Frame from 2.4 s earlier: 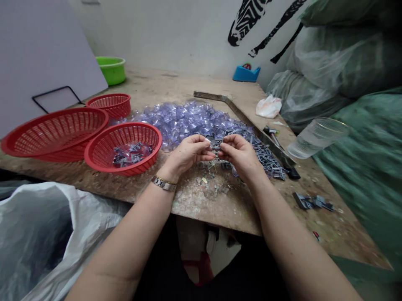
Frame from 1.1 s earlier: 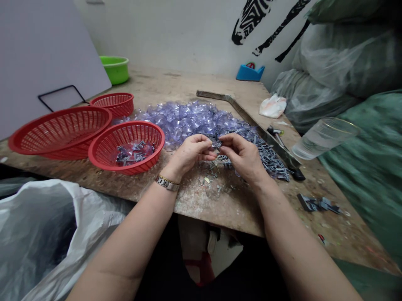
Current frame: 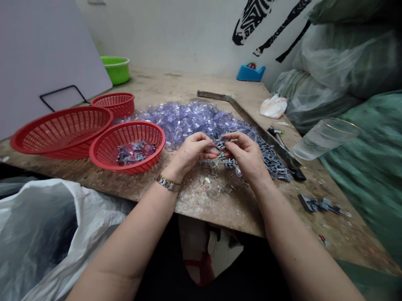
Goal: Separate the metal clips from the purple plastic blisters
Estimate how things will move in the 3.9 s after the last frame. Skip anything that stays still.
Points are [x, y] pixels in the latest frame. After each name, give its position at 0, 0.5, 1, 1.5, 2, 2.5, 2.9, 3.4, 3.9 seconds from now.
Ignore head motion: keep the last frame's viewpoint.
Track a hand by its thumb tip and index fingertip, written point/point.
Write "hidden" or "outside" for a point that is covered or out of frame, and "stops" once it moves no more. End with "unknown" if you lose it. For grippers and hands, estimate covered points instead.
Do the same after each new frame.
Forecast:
left hand: [215, 142]/[210, 142] [215, 142]/[209, 143] [217, 143]/[211, 144] [218, 143]/[213, 143] [213, 145]/[212, 148] [215, 145]/[214, 150] [215, 144]/[216, 153] [216, 143]/[216, 149] [216, 144]/[216, 149]
right hand: [223, 142]/[223, 139] [219, 144]/[220, 142] [224, 144]/[226, 144] [224, 143]/[228, 145] [225, 143]/[228, 146] stops

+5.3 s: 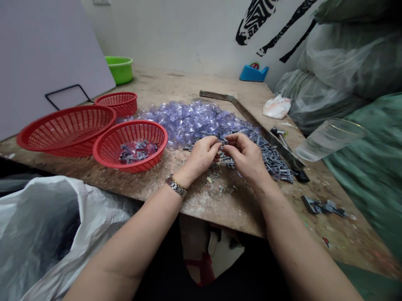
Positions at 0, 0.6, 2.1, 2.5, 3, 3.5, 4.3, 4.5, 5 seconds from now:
left hand: [220, 145]/[219, 152] [220, 146]/[217, 153] [221, 146]/[218, 153] [221, 147]/[216, 153] [225, 145]/[220, 153] [221, 145]/[224, 145] [142, 102]/[156, 102] [173, 106]/[180, 110] [214, 140]/[212, 144]
right hand: [224, 147]/[224, 142] [226, 148]/[221, 145] [224, 148]/[224, 148] [222, 147]/[227, 148] [224, 145]/[226, 144] [228, 145]/[227, 138] [219, 153]/[215, 155] [209, 160]/[204, 156] [221, 149]/[218, 150]

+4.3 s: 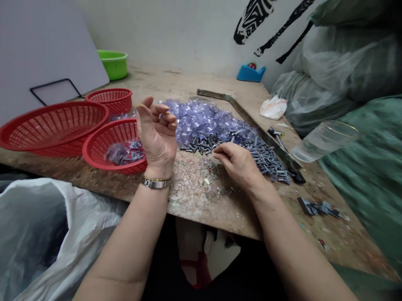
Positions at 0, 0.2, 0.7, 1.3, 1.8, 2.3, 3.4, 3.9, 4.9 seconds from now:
small grey clip with purple plastic piece: hidden hidden hidden hidden [230, 160] [230, 161] [224, 150] stops
left hand: [136, 99]/[151, 100] [170, 104]/[177, 109] [212, 140]/[210, 145] [222, 145]/[218, 151] [213, 146]/[211, 148] [214, 148]/[211, 148] [221, 153]/[216, 152] [223, 150]/[217, 151] [221, 149]/[217, 150]
right hand: [216, 154]/[213, 156] [207, 161]/[202, 156] [219, 150]/[216, 151] [223, 148]/[219, 150] [231, 164]/[228, 163] [229, 169]/[227, 166] [225, 149]/[229, 150] stops

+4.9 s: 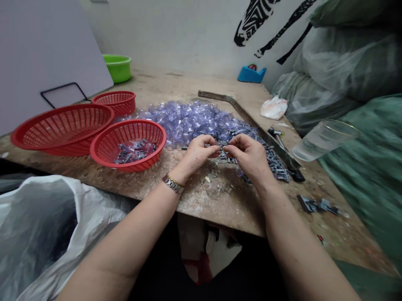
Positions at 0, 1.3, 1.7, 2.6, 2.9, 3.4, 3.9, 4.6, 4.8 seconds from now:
right hand: [225, 146]/[230, 148] [223, 147]/[219, 138] [224, 148]/[219, 144] [226, 148]/[226, 151] [225, 147]/[225, 151] [224, 146]/[225, 151] [225, 146]/[228, 152] [221, 148]/[219, 146] [221, 147]/[219, 145]

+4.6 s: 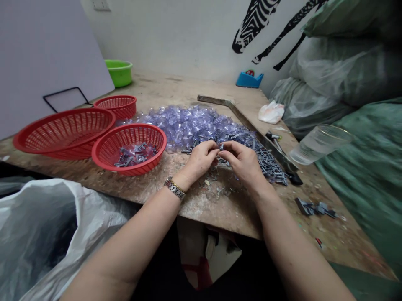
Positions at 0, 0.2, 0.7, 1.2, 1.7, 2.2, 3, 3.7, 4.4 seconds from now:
small grey clip with purple plastic piece: [221, 148] [221, 147] [222, 144] [223, 148] [222, 150] [208, 125] hidden hidden hidden
left hand: [218, 151]/[218, 155] [218, 151]/[219, 154] [220, 149]/[219, 154] [223, 150]/[219, 156] [222, 149]/[220, 152] [211, 130]/[212, 134] [212, 141]/[213, 141] [221, 158]/[220, 161] [219, 152]/[219, 157]
right hand: [221, 152]/[218, 150] [220, 151]/[219, 149] [222, 150]/[220, 149] [224, 148]/[224, 149] [224, 148]/[225, 141] [231, 142]/[231, 136] [222, 159]/[222, 156] [224, 152]/[227, 155] [224, 152]/[220, 148]

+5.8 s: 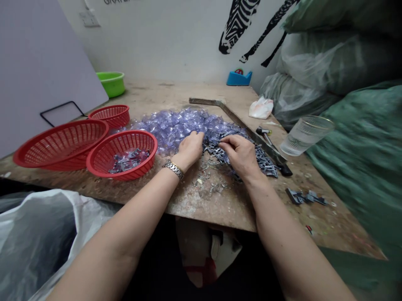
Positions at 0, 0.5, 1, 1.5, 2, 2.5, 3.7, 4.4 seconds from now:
left hand: [198, 141]/[203, 139] [201, 138]/[202, 141] [218, 147]/[212, 149] [217, 144]/[212, 147] [212, 145]/[211, 147] [218, 144]/[213, 147] [210, 139]/[206, 142] [210, 141]/[207, 144]

